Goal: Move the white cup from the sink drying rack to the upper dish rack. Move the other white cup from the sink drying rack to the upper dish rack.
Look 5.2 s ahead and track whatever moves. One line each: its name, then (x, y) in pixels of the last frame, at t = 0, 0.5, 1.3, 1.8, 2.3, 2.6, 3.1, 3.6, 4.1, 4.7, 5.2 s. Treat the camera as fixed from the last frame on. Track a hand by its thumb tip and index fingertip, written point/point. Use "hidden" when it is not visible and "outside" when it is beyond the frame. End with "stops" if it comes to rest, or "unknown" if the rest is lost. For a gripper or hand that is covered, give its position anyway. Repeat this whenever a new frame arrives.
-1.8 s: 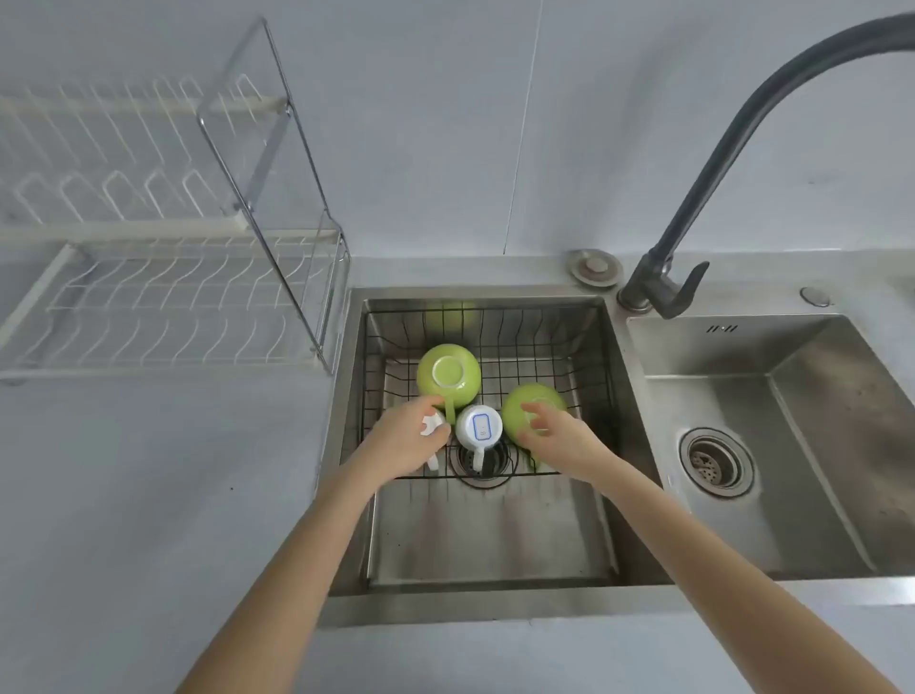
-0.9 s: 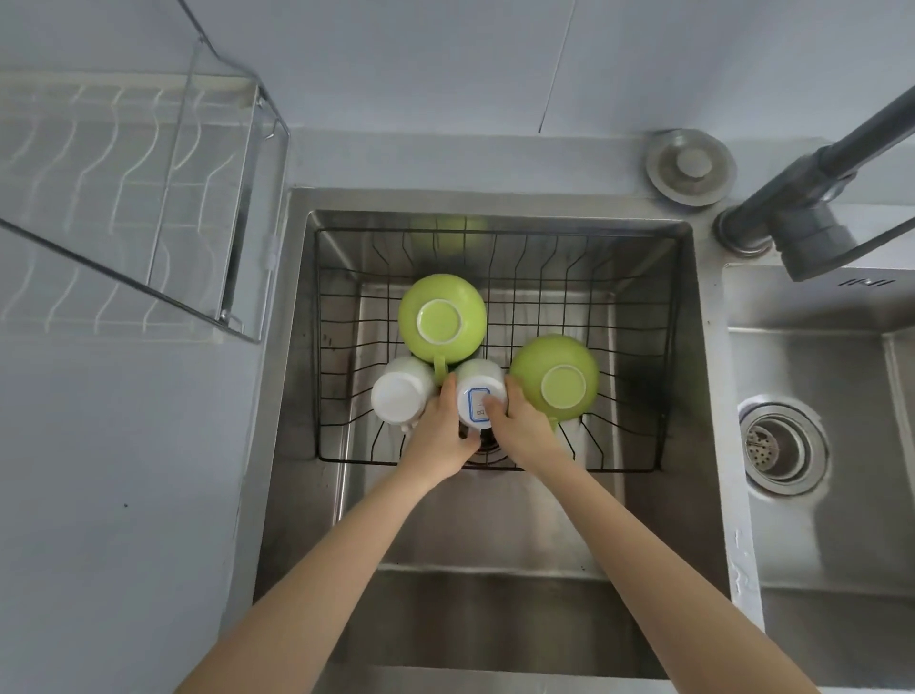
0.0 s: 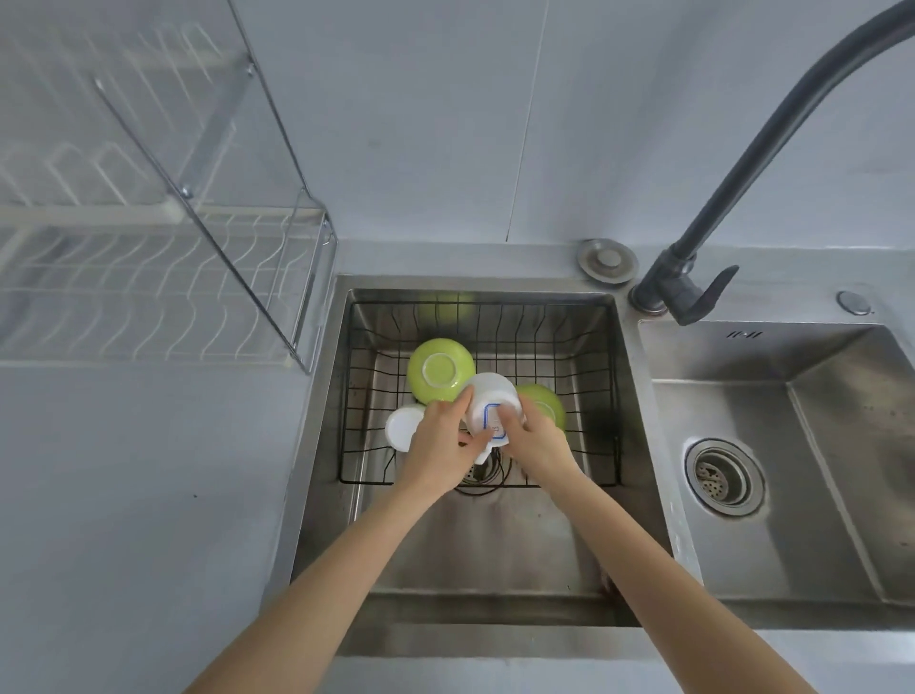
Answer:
white cup with blue label: (493, 408) (496, 440) (325, 441) outside outside (57, 62) (123, 126) (102, 123) (120, 133) stops
left hand: (492, 425)/(479, 393) (490, 478)/(479, 397) (315, 487)/(268, 402) outside outside (34, 77)/outside (103, 136)/(111, 78) (59, 105)/(72, 34) outside (304, 180)/(291, 16) (406, 323)/(387, 235)
right hand: (501, 405)/(501, 408) (516, 421)/(495, 432) (330, 492)/(324, 384) outside outside (49, 72)/outside (113, 130)/(90, 52) (100, 100)/(74, 1) (67, 75)/outside (411, 217)/(420, 65) (471, 339)/(484, 244)

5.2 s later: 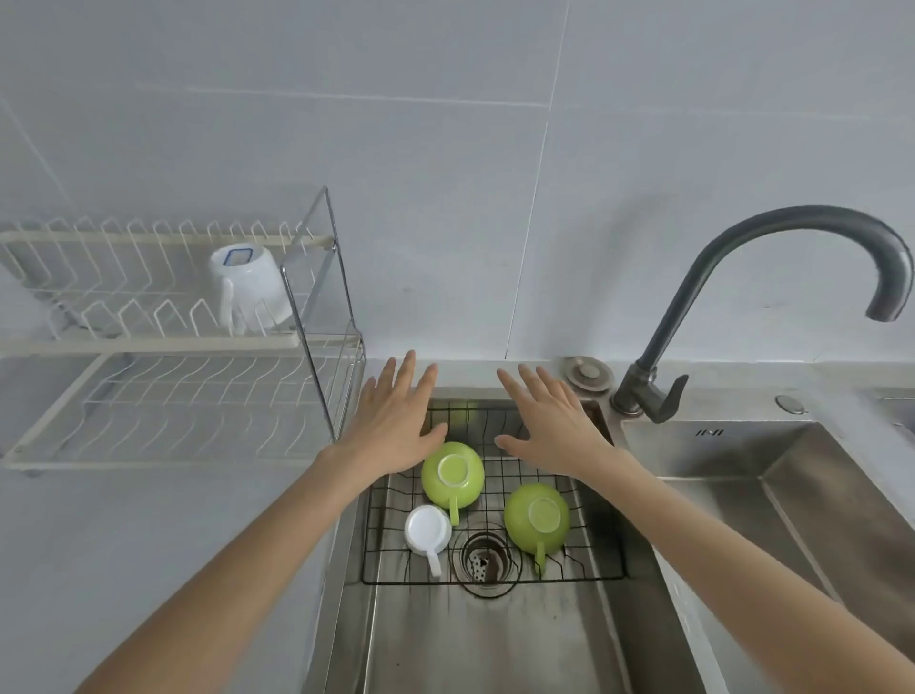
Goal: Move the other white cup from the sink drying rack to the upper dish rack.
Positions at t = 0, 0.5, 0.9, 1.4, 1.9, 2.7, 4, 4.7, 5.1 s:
plain white cup: (427, 529) (427, 529) (429, 531) (427, 540) (438, 535) (412, 508) (53, 297) (116, 264) (132, 292)
left hand: (446, 420)/(431, 356) (427, 508)/(416, 455) (422, 547)/(415, 493) (428, 546)/(415, 501) (445, 544)/(434, 496) (414, 551)/(407, 477) outside (76, 267)/(83, 218) (95, 295)/(105, 254)
right hand: (495, 432)/(501, 361) (463, 497)/(472, 443) (440, 536)/(446, 503) (441, 524)/(444, 509) (456, 515)/(451, 503) (425, 541)/(416, 478) outside (67, 264)/(79, 206) (93, 291)/(105, 238)

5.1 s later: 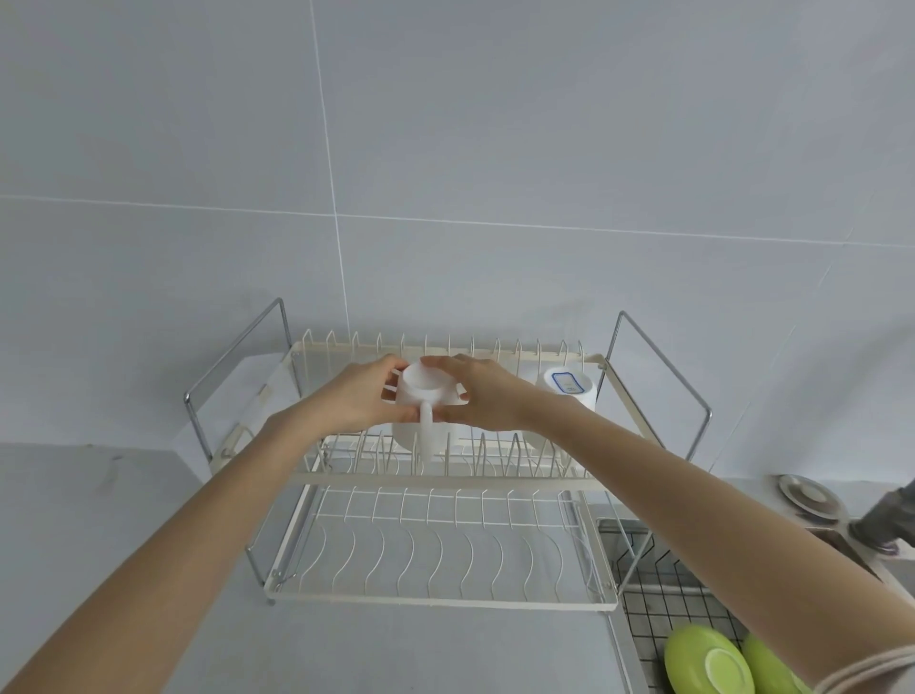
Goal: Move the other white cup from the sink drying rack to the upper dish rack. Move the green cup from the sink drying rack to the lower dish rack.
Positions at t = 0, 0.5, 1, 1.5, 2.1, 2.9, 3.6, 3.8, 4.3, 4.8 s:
green cup: (708, 664) (708, 664) (708, 664) (708, 664) (708, 664) (708, 664) (709, 666) (703, 670) (704, 672) (745, 651)
left hand: (426, 415)/(416, 370) (419, 412)/(411, 355) (516, 360)/(494, 279) (796, 394)/(768, 280) (873, 499)/(843, 407) (765, 613)/(706, 539) (738, 668)/(670, 614) (725, 664)/(666, 621) (720, 665)/(671, 634) (745, 627)/(705, 612)
right hand: (428, 413)/(423, 356) (443, 405)/(432, 343) (585, 383)/(574, 304) (841, 413)/(861, 314) (890, 520)/(905, 428) (791, 622)/(780, 551) (740, 676)/(724, 624) (729, 668)/(717, 624) (733, 660)/(716, 621) (780, 651)/(753, 594)

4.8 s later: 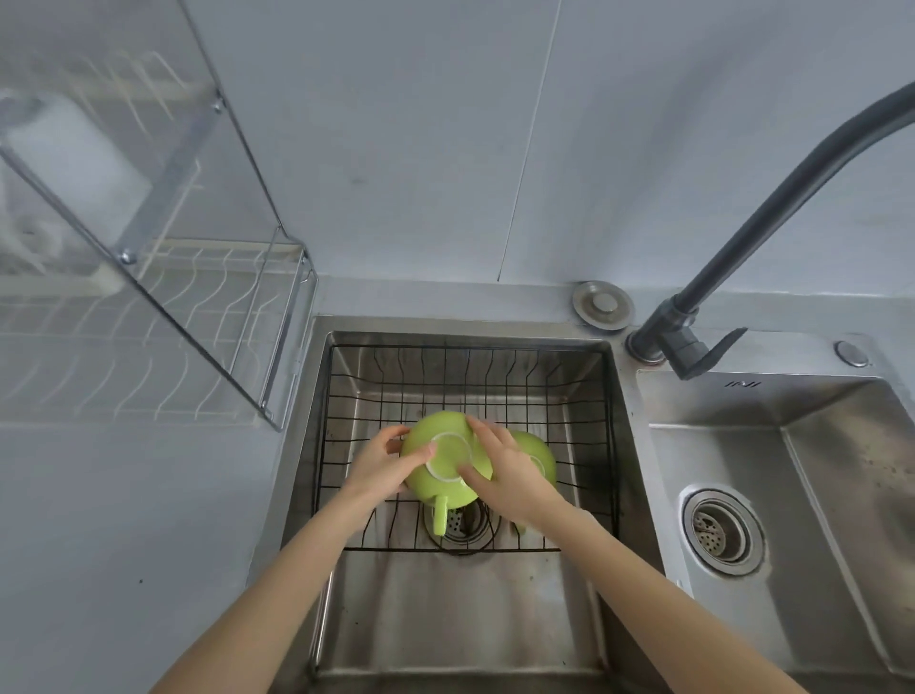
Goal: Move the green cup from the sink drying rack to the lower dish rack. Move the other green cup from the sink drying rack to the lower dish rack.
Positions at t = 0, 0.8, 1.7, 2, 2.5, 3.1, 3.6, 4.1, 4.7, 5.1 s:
green cup: (448, 459) (345, 504) (112, 454) (140, 380) (196, 345) (210, 352) (190, 354) stops
left hand: (433, 441)/(415, 426) (291, 500)/(285, 480) (25, 520)/(39, 421) (64, 432)/(83, 357) (142, 384)/(147, 320) (153, 384)/(163, 318) (115, 391)/(126, 313) (75, 480)/(87, 393) (333, 549)/(337, 461) (442, 546)/(436, 468)
right hand: (456, 464)/(466, 409) (327, 585)/(355, 458) (36, 538)/(89, 413) (84, 441)/(122, 330) (161, 388)/(180, 294) (163, 387)/(205, 306) (152, 395)/(170, 310) (149, 500)/(179, 402) (400, 567)/(431, 475) (505, 567)/(533, 482)

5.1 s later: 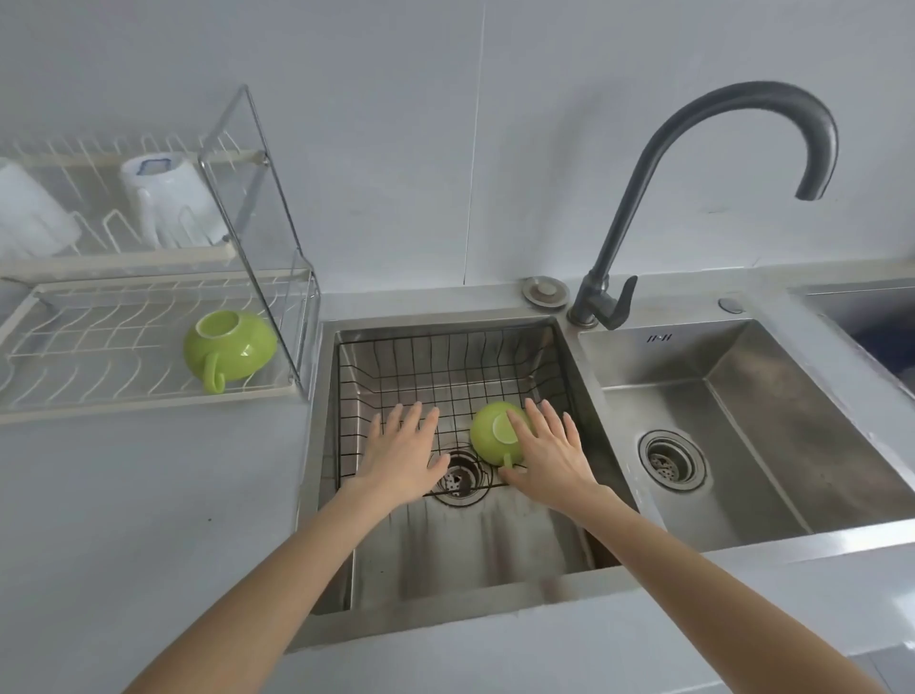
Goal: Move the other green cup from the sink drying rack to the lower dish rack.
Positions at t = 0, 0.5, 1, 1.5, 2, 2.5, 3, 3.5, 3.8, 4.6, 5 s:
green cup: (500, 434) (500, 434) (501, 428) (499, 431) (489, 414) (448, 432) (354, 454) (243, 456) (158, 445) (105, 352) (114, 353)
left hand: (448, 448)/(436, 399) (485, 424)/(467, 391) (490, 420)/(472, 415) (493, 425)/(474, 420) (481, 406)/(462, 400) (431, 458)/(412, 419) (334, 491)/(313, 430) (214, 508)/(193, 428) (130, 492)/(114, 414) (83, 382)/(80, 322) (90, 380)/(91, 326)
right hand: (497, 462)/(508, 400) (517, 440)/(530, 399) (514, 427)/(524, 408) (505, 426)/(525, 408) (493, 402)/(513, 384) (445, 419)/(470, 392) (344, 449)/(389, 407) (198, 483)/(275, 406) (114, 464)/(200, 393) (72, 345)/(144, 316) (84, 348)/(152, 321)

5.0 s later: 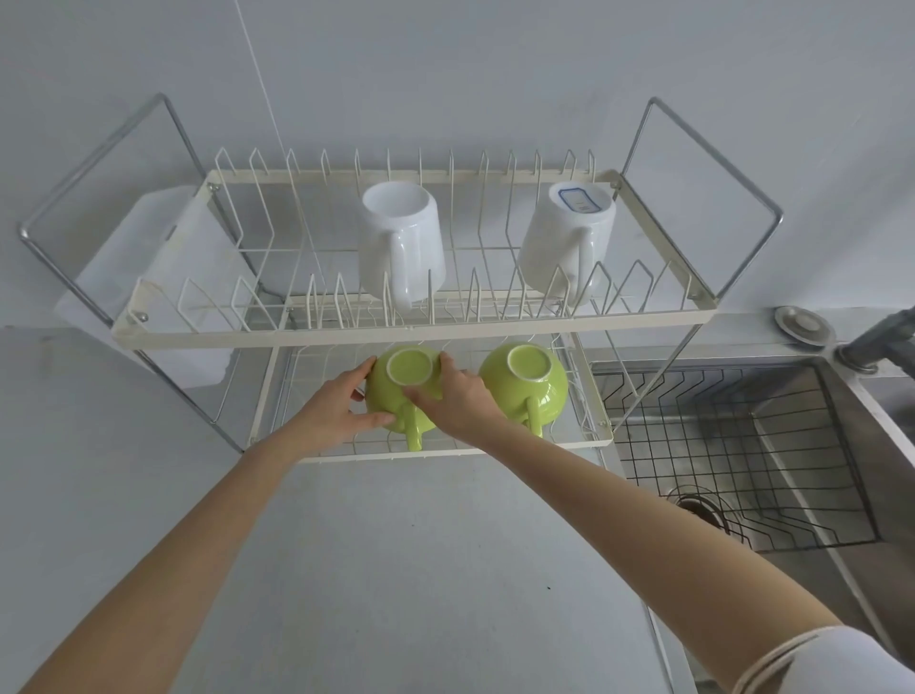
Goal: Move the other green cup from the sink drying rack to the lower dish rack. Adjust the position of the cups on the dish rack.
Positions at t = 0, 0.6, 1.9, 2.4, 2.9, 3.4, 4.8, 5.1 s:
plain white cup: (400, 242) (400, 242) (400, 242) (400, 242) (400, 242) (400, 242) (409, 245) (442, 246)
green cup: (523, 384) (523, 384) (528, 384) (529, 384) (530, 385) (541, 389) stops
green cup: (407, 386) (412, 387) (451, 387) (452, 385) (454, 387) stops
left hand: (395, 417)/(375, 353) (412, 403)/(383, 335) (458, 406)/(428, 342) (459, 406)/(429, 342) (462, 408)/(428, 337) (480, 425)/(452, 355) (440, 231)/(418, 177) (472, 234)/(461, 183)
right hand: (403, 386)/(441, 351) (483, 380)/(493, 323) (527, 404)/(534, 348) (526, 404)/(534, 349) (526, 405)/(536, 348) (538, 444)/(548, 361) (566, 220)/(565, 166) (563, 221)/(558, 188)

